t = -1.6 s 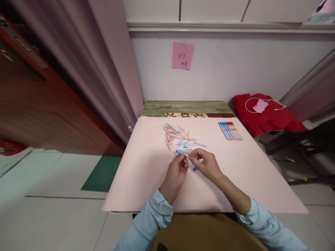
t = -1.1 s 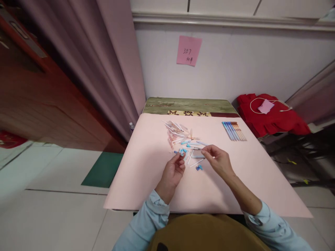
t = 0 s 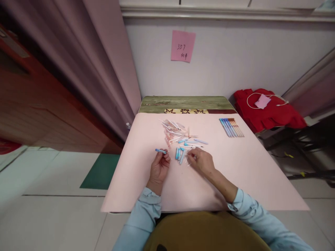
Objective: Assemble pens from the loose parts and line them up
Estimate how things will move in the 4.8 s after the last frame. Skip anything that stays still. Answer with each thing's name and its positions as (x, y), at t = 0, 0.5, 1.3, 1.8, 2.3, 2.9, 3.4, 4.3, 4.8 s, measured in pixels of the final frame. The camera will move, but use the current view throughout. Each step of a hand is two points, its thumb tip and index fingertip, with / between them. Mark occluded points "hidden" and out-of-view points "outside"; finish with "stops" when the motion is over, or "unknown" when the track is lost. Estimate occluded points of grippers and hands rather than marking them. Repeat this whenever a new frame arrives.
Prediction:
blue pen upper barrel: (161, 151) (163, 152) (167, 154) (167, 154) (157, 151) (158, 151) (158, 151) (165, 147) (166, 148)
left hand: (163, 152)/(163, 151) (165, 154)/(163, 151) (170, 156)/(168, 155) (169, 156)/(167, 155) (157, 153)/(156, 151) (159, 153)/(158, 152) (159, 153)/(159, 152) (166, 149)/(166, 148) (167, 149)/(168, 148)
right hand: (190, 156)/(189, 156) (188, 157)/(187, 158) (178, 156)/(177, 157) (169, 157)/(175, 158) (179, 156)/(179, 158) (175, 158)/(176, 159) (169, 152)/(169, 153) (190, 151)/(188, 153) (183, 154)/(182, 155)

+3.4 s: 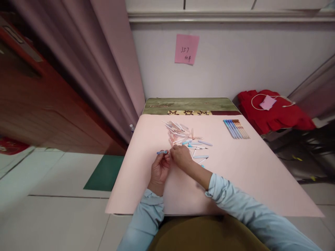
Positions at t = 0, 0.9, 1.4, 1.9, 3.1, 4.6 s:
blue pen upper barrel: (162, 152) (169, 148) (170, 149) (172, 150) (177, 151) (172, 150)
left hand: (164, 154)/(163, 152) (171, 150)/(170, 148) (172, 150)/(172, 149) (173, 149)/(173, 150) (179, 151)/(179, 152) (174, 150)/(174, 150)
right hand: (173, 153)/(173, 155) (194, 153)/(193, 154) (187, 155)/(187, 156) (185, 154)/(184, 155) (182, 153)/(182, 152) (219, 145)/(218, 146)

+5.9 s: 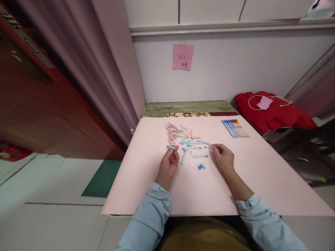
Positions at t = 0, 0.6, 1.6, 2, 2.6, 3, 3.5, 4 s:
blue pen upper barrel: (172, 147) (173, 148) (177, 155) (169, 152) (167, 154) (167, 153) (168, 151) (163, 151)
pale blue pen lower barrel: (205, 142) (205, 142) (205, 142) (205, 142) (205, 142) (205, 142) (203, 141) (210, 136)
left hand: (173, 149)/(173, 148) (177, 149)/(177, 148) (181, 158)/(180, 152) (169, 154)/(173, 153) (165, 156)/(168, 157) (163, 155)/(168, 155) (167, 155)/(170, 151) (162, 155)/(159, 147)
right hand: (214, 146)/(213, 147) (181, 153)/(180, 148) (185, 154)/(186, 155) (198, 158)/(199, 155) (217, 156)/(216, 156) (218, 143)/(217, 144) (210, 143)/(208, 143) (214, 140)/(213, 139)

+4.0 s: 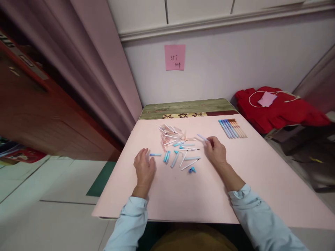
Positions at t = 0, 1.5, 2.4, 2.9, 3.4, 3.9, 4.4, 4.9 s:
pale blue pen lower barrel: (203, 139) (202, 142) (200, 142) (194, 145) (186, 152) (188, 152) (191, 145) (191, 145)
left hand: (152, 159)/(150, 150) (185, 150)/(185, 151) (182, 148)/(184, 149) (182, 149)/(185, 147) (181, 155)/(178, 137) (186, 155)/(182, 138) (153, 156)/(155, 152) (159, 151)/(160, 151)
right hand: (207, 142)/(206, 141) (206, 137)/(207, 140) (205, 137)/(204, 141) (195, 144)/(196, 145) (189, 155)/(188, 152) (189, 154)/(189, 152) (195, 147)/(194, 146) (196, 147)/(195, 145)

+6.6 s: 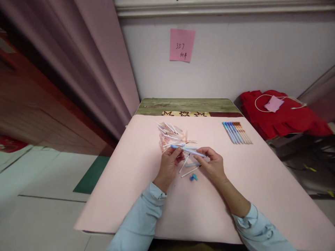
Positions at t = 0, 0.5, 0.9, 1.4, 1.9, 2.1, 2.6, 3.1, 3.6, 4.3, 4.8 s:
right hand: (196, 155)/(197, 152) (197, 155)/(198, 154) (196, 155)/(195, 158) (194, 156)/(196, 153) (196, 155)/(195, 161) (192, 158)/(195, 153) (192, 158)/(195, 155) stops

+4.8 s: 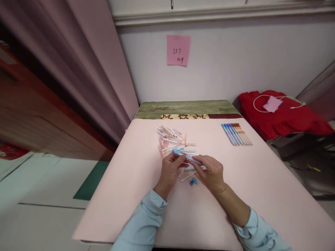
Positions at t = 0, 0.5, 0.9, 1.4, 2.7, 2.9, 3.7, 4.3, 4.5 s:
blue pen upper barrel: (178, 153) (177, 153) (177, 153) (182, 154) (174, 149) (174, 148) (175, 149) (175, 150) (192, 136)
pale blue pen lower barrel: (194, 160) (192, 161) (193, 161) (194, 161) (188, 158) (188, 158) (189, 159) (189, 159) (200, 147)
turquoise assembled pen: (227, 135) (227, 135) (227, 135) (227, 135) (225, 130) (226, 130) (220, 132) (222, 135) (222, 135)
left hand: (186, 156)/(185, 156) (186, 157)/(185, 157) (186, 156)/(184, 156) (189, 159)/(187, 160) (183, 154)/(181, 157) (183, 154)/(181, 157) (183, 154)/(182, 158) (184, 155)/(182, 159) (176, 150)/(175, 151)
right hand: (193, 162)/(193, 160) (191, 162)/(190, 160) (189, 161)/(192, 161) (191, 162)/(190, 159) (231, 139)/(234, 140) (232, 138)/(234, 139) (223, 140)/(226, 141) (189, 161)/(189, 158) (202, 151)/(200, 149)

